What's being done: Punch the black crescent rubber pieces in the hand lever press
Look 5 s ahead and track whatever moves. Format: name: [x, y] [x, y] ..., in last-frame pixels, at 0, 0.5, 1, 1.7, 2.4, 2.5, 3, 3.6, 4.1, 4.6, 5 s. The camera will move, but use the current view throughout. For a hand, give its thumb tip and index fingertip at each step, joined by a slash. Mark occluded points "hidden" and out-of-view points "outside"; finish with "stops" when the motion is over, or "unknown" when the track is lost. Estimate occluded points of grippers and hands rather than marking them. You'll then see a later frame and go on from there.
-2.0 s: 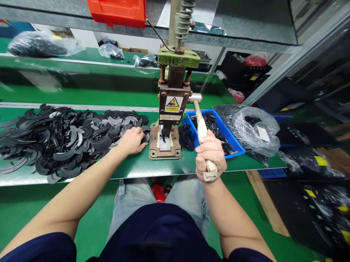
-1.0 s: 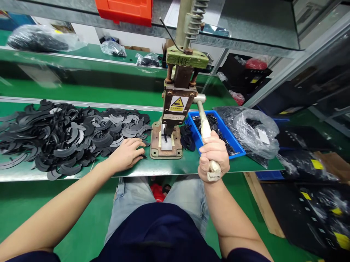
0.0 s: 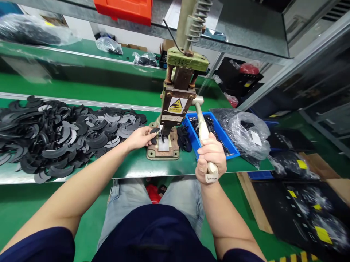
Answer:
tape-wrapped press lever: [204, 134] [205, 136] [250, 91] [224, 96] stops
black crescent rubber piece: [162, 136] [162, 136] [162, 136] [169, 159] [167, 159] [165, 156] [97, 141] hidden hidden hidden hidden
black crescent rubber piece: [155, 131] [156, 130] [155, 135] [159, 160] [162, 161] [162, 161] [90, 149] hidden hidden hidden hidden
left hand: [159, 135]/[153, 136] [161, 135]/[152, 135] [161, 134]/[152, 136] [169, 160]/[157, 162] [165, 154]/[153, 162] [165, 154]/[156, 155] [91, 149]/[96, 149] outside unknown
right hand: [199, 160]/[201, 158] [201, 159]/[201, 158] [249, 106]/[274, 69] [166, 161]/[165, 159] [168, 164]/[164, 162] [169, 164]/[166, 160] [163, 167]/[159, 163] [161, 168]/[156, 166] [204, 157]/[201, 154] [209, 150]/[209, 146] [218, 141]/[218, 139]

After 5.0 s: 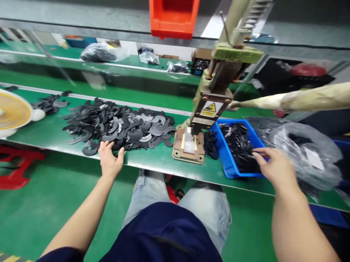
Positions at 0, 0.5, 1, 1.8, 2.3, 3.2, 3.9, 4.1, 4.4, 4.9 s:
tape-wrapped press lever: [298, 100] [298, 100] [298, 100] [298, 114] [236, 142] [231, 143] [237, 143] stops
thin black strip: [250, 153] [224, 162] [185, 176] [188, 138] hidden hidden hidden hidden hidden hidden
black crescent rubber piece: hidden hidden hidden hidden [170, 133] hidden [187, 140] [188, 139] [187, 139] [190, 139]
left hand: [123, 149]/[114, 142] [154, 161]/[150, 149] [183, 180]/[188, 175] [185, 140]/[187, 140] [169, 132]/[172, 130] unknown

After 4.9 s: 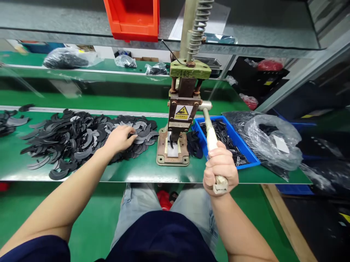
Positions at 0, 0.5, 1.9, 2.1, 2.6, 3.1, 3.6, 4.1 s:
tape-wrapped press lever: [212, 140] [212, 140] [210, 141] [210, 140] [211, 142] [232, 133] [259, 100] [259, 100]
black crescent rubber piece: [171, 141] [171, 141] [171, 141] [171, 141] [171, 141] [171, 141] [171, 158] [177, 167]
black crescent rubber piece: hidden [148, 129] [165, 137] [165, 136] [166, 136] [164, 140] [159, 159] [165, 169]
left hand: [138, 136]/[137, 133] [148, 136]/[146, 130] [167, 140]/[163, 141] [168, 140]/[163, 141] [169, 141]/[163, 141] [170, 142]/[164, 142] [166, 158]/[156, 159] [174, 167]/[164, 168]
right hand: [206, 169]/[210, 173] [206, 169]/[209, 172] [206, 169]/[210, 172] [206, 170]/[209, 172] [208, 171]/[210, 172] [229, 151]/[246, 132] [168, 165]/[171, 158] [171, 167]/[172, 167]

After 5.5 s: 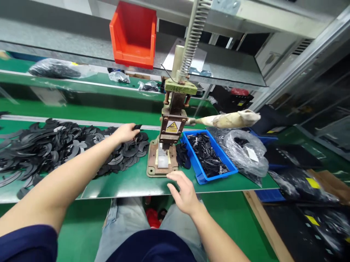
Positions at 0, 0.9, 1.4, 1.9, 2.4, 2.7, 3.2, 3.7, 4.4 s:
tape-wrapped press lever: [225, 120] [225, 120] [225, 120] [225, 120] [225, 120] [225, 120] [225, 120] [223, 123] [197, 151]
black crescent rubber piece: [138, 127] [154, 124] hidden hidden hidden hidden [148, 122] stops
black crescent rubber piece: [136, 128] [153, 125] hidden hidden hidden hidden [147, 122] stops
thin black strip: hidden hidden [209, 161] [211, 162] [197, 174] [182, 185] [179, 186] [157, 153] hidden
left hand: [142, 132]/[138, 133] [147, 145]/[148, 144] unknown
right hand: [171, 185]/[168, 176] [203, 163]/[202, 161] [212, 164]/[210, 162] [215, 164]/[212, 161] [205, 175]/[201, 171] [190, 185]/[187, 182] [183, 185]/[181, 183] [221, 140]/[233, 113] [190, 174]/[194, 178]

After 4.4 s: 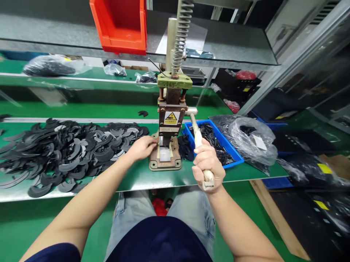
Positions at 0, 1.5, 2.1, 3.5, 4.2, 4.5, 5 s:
black crescent rubber piece: hidden hidden hidden [125, 152] [150, 142] [157, 141] [158, 141]
left hand: [154, 143]/[156, 143] [165, 144]/[158, 144] [166, 145]/[163, 142] [127, 148]/[126, 149] [156, 143]/[151, 145] [161, 144]/[155, 146] [162, 145]/[154, 146]

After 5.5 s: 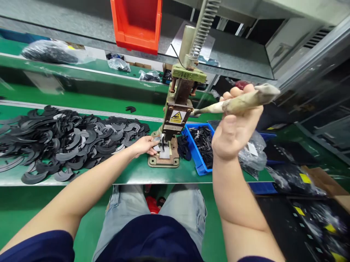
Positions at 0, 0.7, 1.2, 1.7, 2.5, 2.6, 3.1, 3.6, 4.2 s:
tape-wrapped press lever: [232, 105] [239, 110] stops
black crescent rubber piece: [163, 143] [173, 163] [163, 156] [156, 163] [153, 155] [144, 140] [159, 109] [161, 106] hidden
black crescent rubber piece: [156, 143] [155, 165] [151, 163] [152, 171] [153, 159] [144, 143] [157, 110] [160, 107] hidden
thin black strip: hidden hidden hidden hidden hidden hidden hidden [209, 154] [199, 159]
left hand: [162, 142]/[154, 144] [165, 162]/[159, 162] [162, 161]/[153, 158] [160, 162]/[146, 167] [155, 156]/[153, 160] [147, 142]/[145, 147] [155, 111]/[153, 107] [149, 160]/[150, 159] [172, 172]/[173, 165]
right hand: [230, 124]/[245, 101] [161, 165]/[163, 164] [163, 165]/[162, 164] [158, 171]/[158, 168] [170, 169]/[168, 163] [175, 170]/[173, 163] [195, 172]/[191, 167] [209, 158]/[209, 154] [206, 156]/[203, 153]

